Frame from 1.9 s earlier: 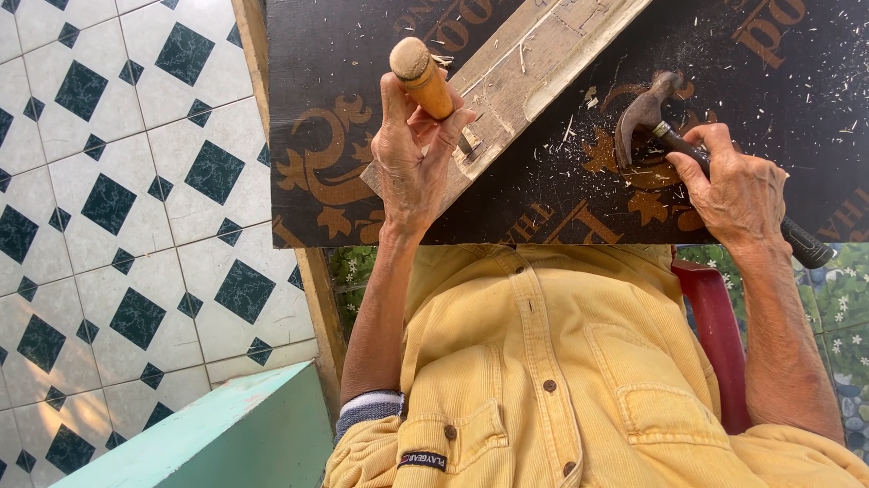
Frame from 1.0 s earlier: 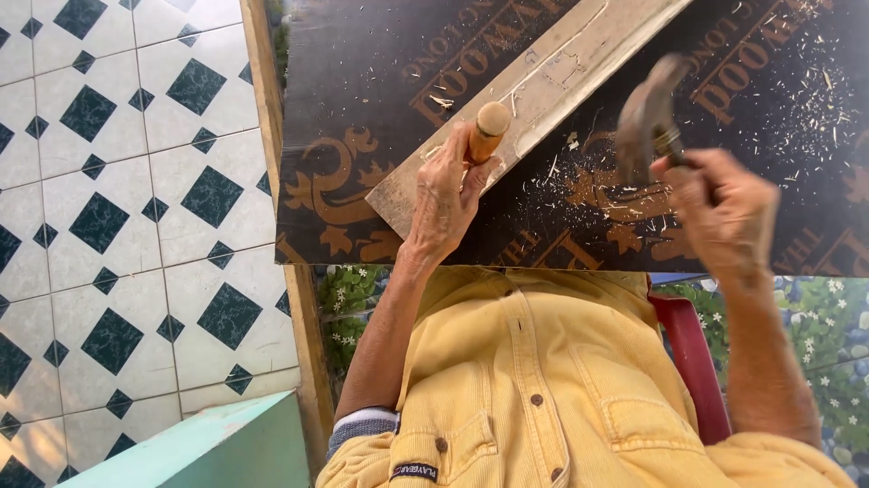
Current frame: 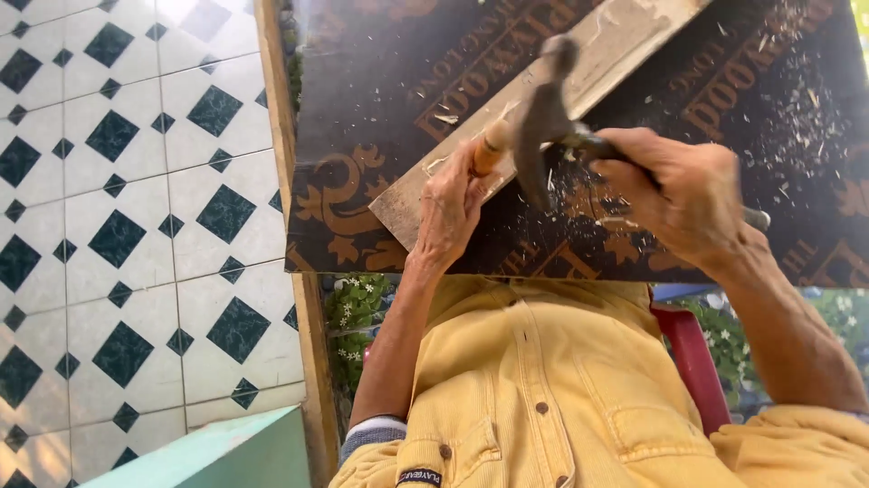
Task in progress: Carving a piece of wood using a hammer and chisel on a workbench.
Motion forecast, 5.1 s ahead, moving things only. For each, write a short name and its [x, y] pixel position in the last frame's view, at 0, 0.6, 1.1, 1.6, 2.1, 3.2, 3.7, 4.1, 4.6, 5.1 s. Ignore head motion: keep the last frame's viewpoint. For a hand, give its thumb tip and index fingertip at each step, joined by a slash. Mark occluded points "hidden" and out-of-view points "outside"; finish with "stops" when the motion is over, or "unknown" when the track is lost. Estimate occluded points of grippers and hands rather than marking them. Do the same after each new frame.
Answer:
chisel with orange wooden handle: [486, 155] [490, 156] [490, 161] [478, 165] [490, 175] [543, 202] [522, 134] [534, 172] [540, 198] [541, 201]
claw hammer with black grip: [627, 160] [668, 196] [674, 218] [661, 215] stops
left hand: [494, 169]/[488, 149] [501, 174]/[496, 140] [459, 174]/[458, 150] [404, 169]/[402, 165] [414, 165]/[405, 176] [412, 163]/[404, 174] [415, 166]/[408, 175] [411, 166]/[406, 175] stops
right hand: [609, 160]/[601, 136] [640, 195]/[643, 179] [639, 204]/[653, 188] [468, 139]/[492, 142] [484, 166]/[534, 171] [551, 208]/[555, 196] [529, 135]/[530, 127] [539, 172]/[550, 161] [543, 204]/[550, 192] [545, 207]/[553, 196]

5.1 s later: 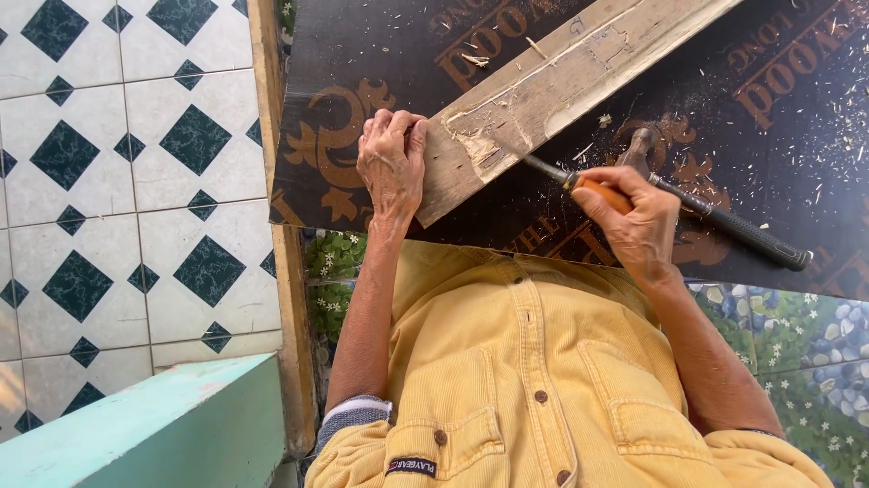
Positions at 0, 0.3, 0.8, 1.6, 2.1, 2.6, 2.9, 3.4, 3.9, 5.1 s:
chisel with orange wooden handle: [570, 180] [587, 106] [575, 102] stops
right hand: [574, 187]/[583, 175] [587, 115]/[601, 107] [501, 146]/[503, 131] [477, 150]/[490, 147] [477, 152]/[483, 144] [476, 150]/[481, 140] [476, 149]/[480, 143] [483, 146]/[484, 137] [484, 147]/[490, 144] [481, 139]/[488, 138]

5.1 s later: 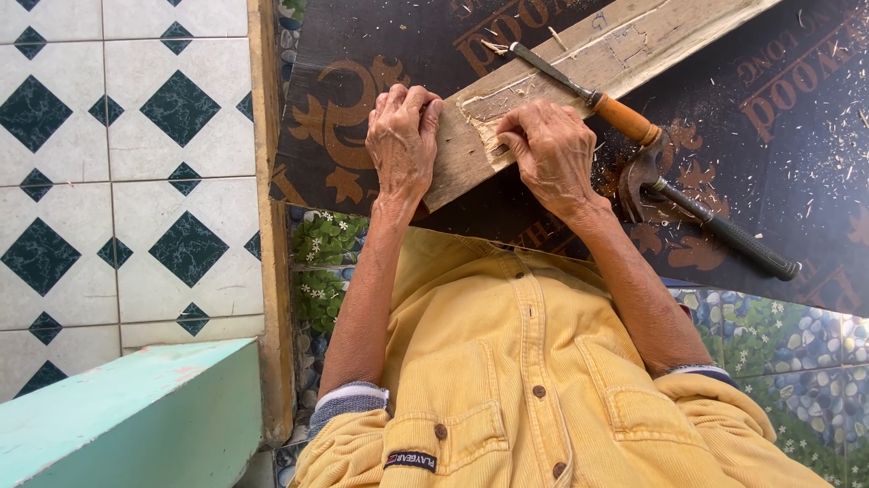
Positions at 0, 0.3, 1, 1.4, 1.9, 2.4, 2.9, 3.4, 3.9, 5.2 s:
right hand: [498, 130]/[505, 129] [497, 129]/[502, 129] [499, 128]/[504, 128] [491, 127]/[493, 124] stops

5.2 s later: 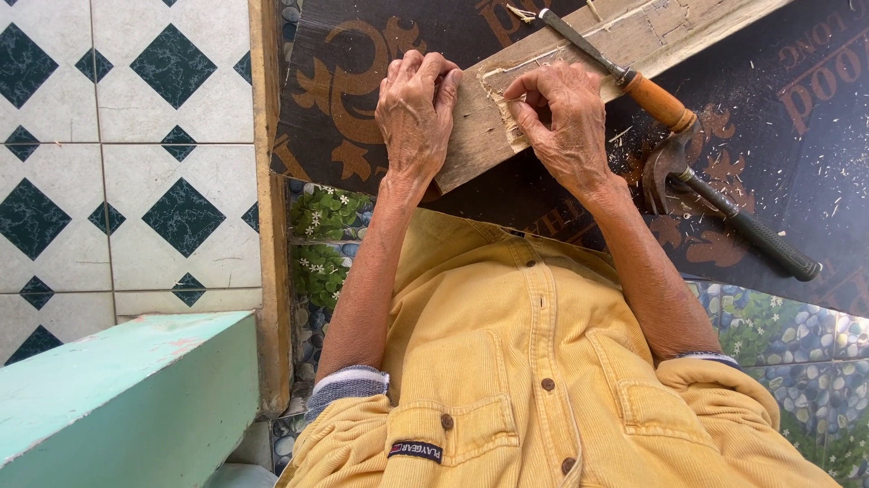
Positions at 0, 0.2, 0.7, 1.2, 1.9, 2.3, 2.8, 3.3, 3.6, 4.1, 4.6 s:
right hand: [510, 99]/[509, 99] [510, 98]/[510, 100] [513, 99]/[511, 99] [514, 100]/[511, 98] [512, 98]/[511, 98] [524, 90]/[523, 82] [521, 98]/[525, 96] [508, 101]/[519, 96] [508, 102]/[518, 97] [520, 105]/[511, 104] [539, 105]/[507, 102]

